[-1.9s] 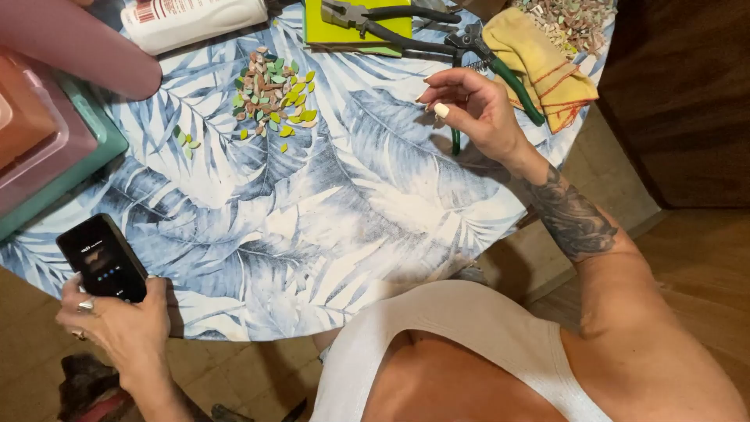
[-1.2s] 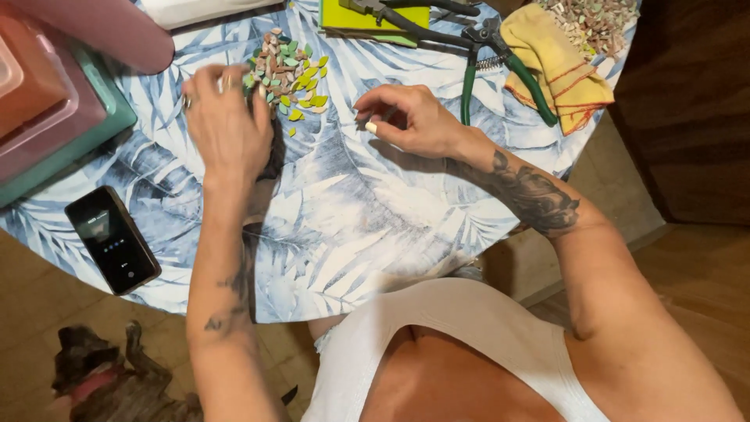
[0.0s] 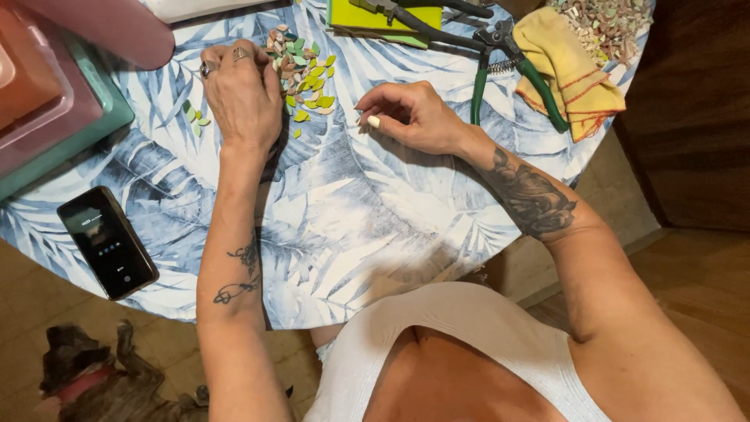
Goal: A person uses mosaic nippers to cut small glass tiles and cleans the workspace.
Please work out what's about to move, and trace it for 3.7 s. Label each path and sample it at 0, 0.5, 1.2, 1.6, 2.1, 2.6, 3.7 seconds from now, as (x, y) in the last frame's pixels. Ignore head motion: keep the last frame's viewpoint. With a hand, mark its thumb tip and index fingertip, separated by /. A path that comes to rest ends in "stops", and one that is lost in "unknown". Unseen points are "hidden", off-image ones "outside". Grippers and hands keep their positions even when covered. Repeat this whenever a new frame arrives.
black-handled pliers: (411, 14) (411, 14) (411, 14) (411, 14) (411, 14) (407, 10) (449, 7)
lime green square tile: (382, 18) (382, 18) (382, 18) (382, 18) (382, 18) (382, 18) (394, 4)
small green leaf-shaped tile piece: hidden (364, 89) (346, 80) hidden hidden hidden hidden
left hand: (268, 68)/(261, 65) (360, 95)/(353, 85) (340, 75)/(346, 74) (272, 80)/(262, 51) (286, 101)/(342, 36) (347, 31)/(320, 14) (365, 23)/(363, 45)
right hand: (371, 118)/(359, 110) (384, 99)/(372, 83) (387, 102)/(375, 82) (389, 101)/(373, 83) (393, 120)/(372, 49) (419, 32)/outside (464, 35)/outside

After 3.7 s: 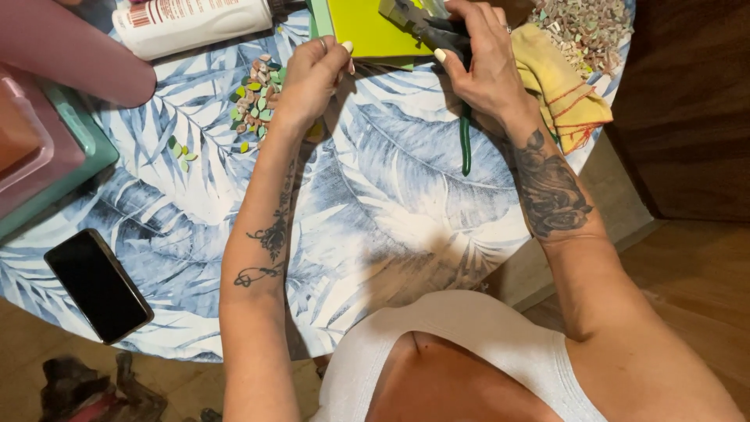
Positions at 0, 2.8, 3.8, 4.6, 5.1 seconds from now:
green-handled mosaic nippers: (466, 131) (466, 131) (490, 82) stops
pale green tile strip: hidden outside (415, 110) (439, 110) hidden
left hand: (347, 47)/(346, 69) (351, 31)/outside (415, 132)/(420, 104) (435, 108)/(441, 107) (435, 74)/(433, 77)
right hand: (448, 54)/(449, 6) outside (464, 108)/(489, 122) (463, 117)/(489, 129) (462, 118)/(490, 131)

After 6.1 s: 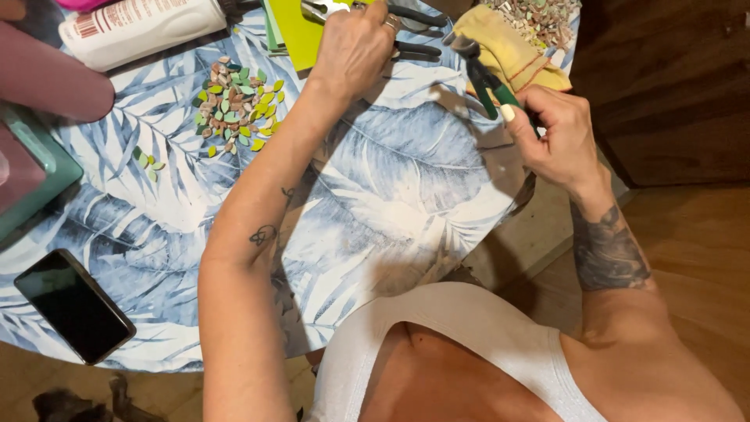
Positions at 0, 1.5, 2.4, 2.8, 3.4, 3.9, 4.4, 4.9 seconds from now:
green-handled mosaic nippers: (486, 80) (407, 69) (398, 73) (397, 73) (387, 80) (387, 80) (402, 63) (405, 76)
black-handled pliers: (387, 23) (358, 23) stops
pale green tile strip: hidden (347, 68) (342, 68) (340, 68) (334, 77) (331, 75) (349, 87) (366, 98)
left hand: (382, 38)/(379, 43) (336, 64)/(335, 59) (333, 65)/(333, 59) (329, 67)/(326, 62) (327, 72)/(336, 48) (321, 65)/(338, 48) (357, 148)/(389, 134) (362, 95)/(363, 78)
right hand: (509, 109)/(518, 126) (427, 91)/(413, 58) (424, 97)/(411, 62) (424, 99)/(412, 71) (419, 94)/(411, 84) (419, 86)/(412, 83) (423, 85)/(415, 58) (378, 113)/(385, 86)

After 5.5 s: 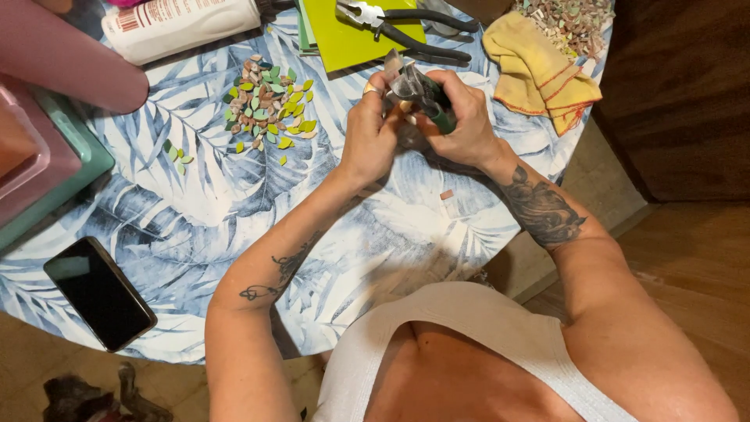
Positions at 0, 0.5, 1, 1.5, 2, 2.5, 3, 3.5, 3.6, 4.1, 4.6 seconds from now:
green-handled mosaic nippers: (427, 97) (438, 91) (447, 82) (441, 88) (439, 88) (436, 92) stops
pale green tile strip: (409, 100) (416, 102) (388, 72) (389, 79) (389, 78) (385, 80) stops
left hand: (399, 108)/(405, 87) (404, 101)/(417, 102) (378, 71)/(382, 89) (383, 74)/(384, 79) (383, 76)/(381, 75) (378, 79)/(377, 87) (378, 78)/(375, 92) (375, 82)/(371, 91) (376, 84)/(370, 91) (375, 78)/(371, 88) (375, 77)/(374, 93)
right hand: (416, 114)/(421, 83) (423, 107)/(435, 78) (461, 97)/(454, 72) (458, 108)/(446, 74) (462, 105)/(447, 77) (460, 108)/(447, 94) (459, 101)/(454, 100) (453, 107)/(438, 87) (453, 109)/(437, 85) (458, 108)/(442, 91) (456, 106)/(452, 103)

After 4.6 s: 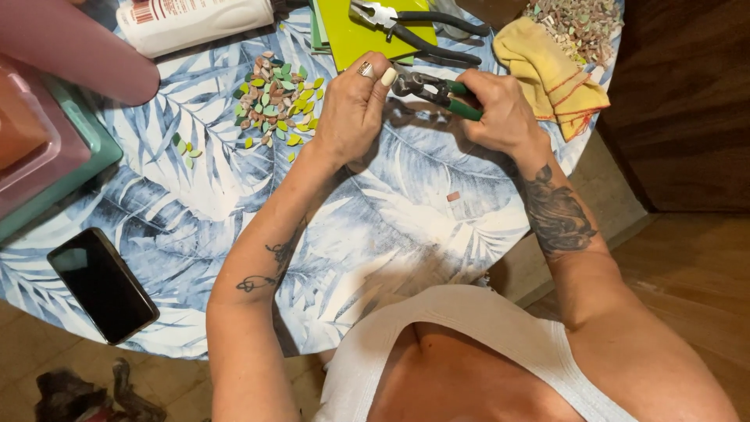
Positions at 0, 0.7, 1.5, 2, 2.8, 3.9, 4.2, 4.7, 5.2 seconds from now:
green-handled mosaic nippers: (443, 91) (442, 92) (446, 88) (452, 87) (443, 90) (432, 103) (432, 105) (434, 103) (442, 93)
pale green tile strip: (395, 74) (394, 81) (395, 74) (398, 75) (389, 75) (384, 95) (385, 98) (388, 95) (394, 77)
left hand: (388, 72)/(386, 89) (379, 85)/(375, 93) (387, 77)/(383, 83) (391, 74)/(388, 84) (386, 76)/(366, 96) (377, 90)/(367, 92) (377, 94)/(367, 94) (381, 90)/(370, 94) (387, 73)/(386, 84)
right hand: (466, 105)/(461, 102) (461, 105)/(449, 83) (464, 105)/(454, 93) (466, 100)/(466, 99) (458, 111)/(446, 81) (449, 117)/(437, 94) (455, 118)/(438, 95) (456, 114)/(442, 102) (465, 107)/(450, 86)

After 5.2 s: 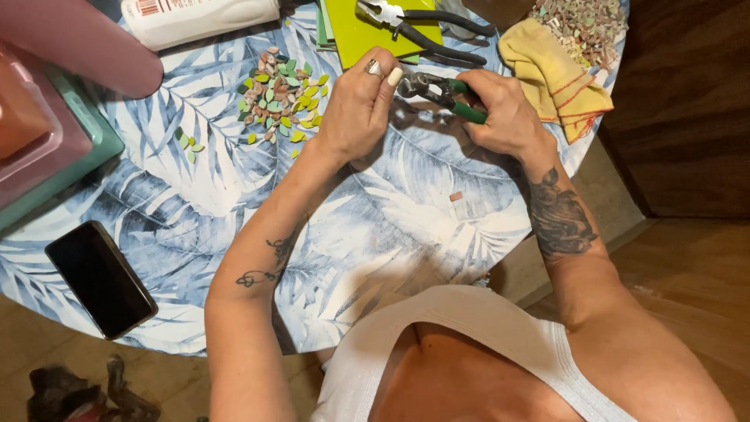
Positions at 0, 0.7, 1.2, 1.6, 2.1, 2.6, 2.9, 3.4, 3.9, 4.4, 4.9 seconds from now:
right hand: (470, 108)/(455, 86) (468, 108)/(455, 93) (466, 109)/(453, 90) (463, 113)/(449, 81) (465, 109)/(451, 88) (468, 110)/(452, 89) (467, 103)/(463, 100) (463, 115)/(452, 82) (464, 108)/(452, 91) (461, 109)/(449, 84) (462, 111)/(450, 86)

